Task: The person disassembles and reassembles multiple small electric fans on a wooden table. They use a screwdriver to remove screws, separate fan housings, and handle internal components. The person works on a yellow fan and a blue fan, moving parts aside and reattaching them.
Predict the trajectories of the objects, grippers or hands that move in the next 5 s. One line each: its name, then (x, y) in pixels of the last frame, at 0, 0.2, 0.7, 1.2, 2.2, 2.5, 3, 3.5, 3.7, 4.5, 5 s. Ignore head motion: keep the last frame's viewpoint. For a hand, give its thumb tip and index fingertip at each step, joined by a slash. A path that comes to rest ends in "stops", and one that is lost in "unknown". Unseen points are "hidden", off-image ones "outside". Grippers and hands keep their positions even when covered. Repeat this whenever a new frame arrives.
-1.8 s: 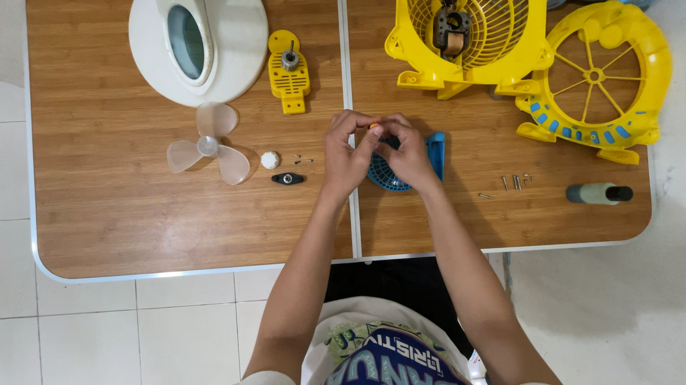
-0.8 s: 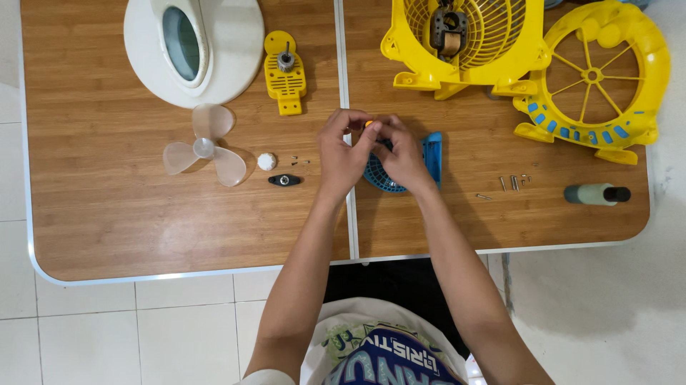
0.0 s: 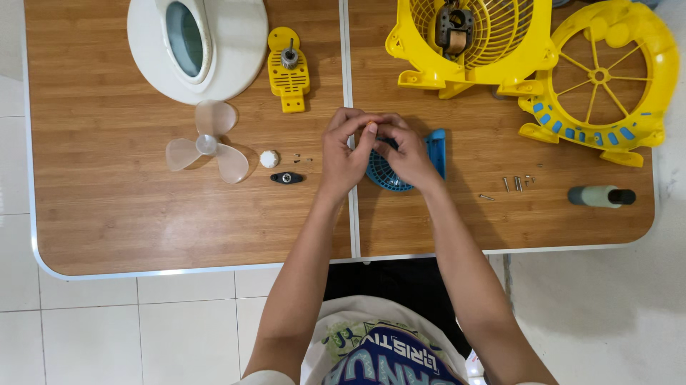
left hand: (373, 126)/(381, 117) (372, 126)/(381, 116) (373, 125)/(382, 113) (382, 127)/(370, 126) (374, 129)/(379, 116) (371, 130)/(384, 116) (381, 124)/(369, 126) (381, 129)/(375, 125) stops

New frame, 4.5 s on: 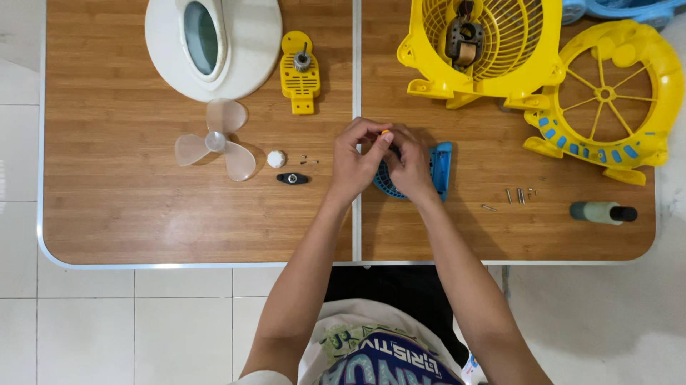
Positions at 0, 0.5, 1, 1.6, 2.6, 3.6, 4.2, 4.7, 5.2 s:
small black and orange screwdriver: (385, 134) (382, 134) (350, 134) (281, 168) (311, 173) (347, 165) stops
left hand: (390, 135)/(388, 128) (387, 135)/(389, 126) (356, 140)/(347, 122) (271, 165)/(267, 155) (316, 175)/(303, 163) (350, 168)/(338, 153) stops
right hand: (383, 148)/(378, 132) (377, 144)/(379, 130) (380, 159)/(370, 137) (317, 167)/(319, 158) (356, 166)/(354, 158) (379, 177)/(380, 171) (379, 176)/(380, 169) stops

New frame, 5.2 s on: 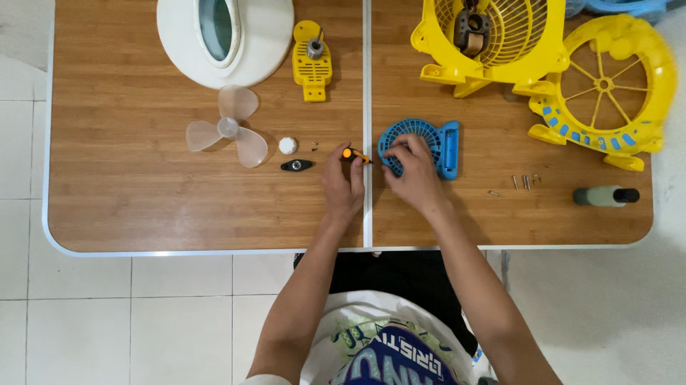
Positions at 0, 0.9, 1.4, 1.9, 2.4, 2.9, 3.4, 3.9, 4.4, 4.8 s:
small black and orange screwdriver: (355, 155) (378, 131) (382, 133) (385, 123) (389, 121) (386, 120) (395, 108) (389, 115) stops
small blue handheld fan: (418, 149) (420, 139) stops
left hand: (358, 158)/(347, 144) (385, 138)/(379, 118) (389, 140)/(383, 119) (386, 131)/(388, 108) (389, 130)/(390, 108) (392, 125)/(386, 110) (396, 113)/(401, 97) (389, 121)/(394, 106) (395, 127)/(393, 106) (398, 121)/(387, 113)
right hand: (385, 168)/(387, 157) (389, 154)/(388, 140) (388, 155)/(387, 140) (391, 136)/(389, 125) (386, 138)/(383, 132) (383, 141)/(387, 131) (385, 126)/(386, 118) (383, 135)/(384, 125) (384, 133)/(386, 123) (383, 140)/(380, 124)

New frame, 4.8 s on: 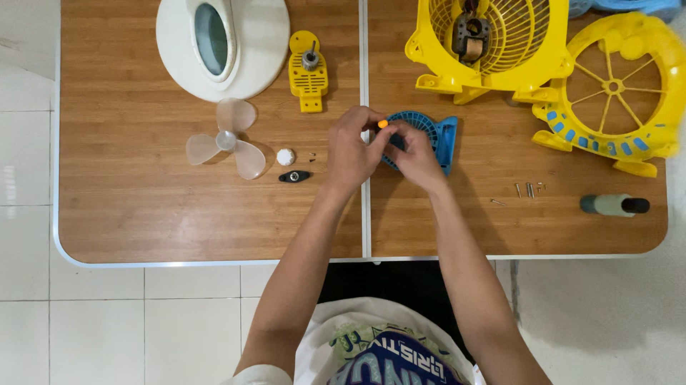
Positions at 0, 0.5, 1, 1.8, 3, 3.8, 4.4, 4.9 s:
left hand: (392, 127)/(381, 119) (391, 131)/(391, 117) (394, 124)/(369, 120) (392, 127)/(373, 118) (387, 128)/(389, 109) (391, 130)/(394, 113) (392, 128)/(388, 117) (399, 130)/(395, 118)

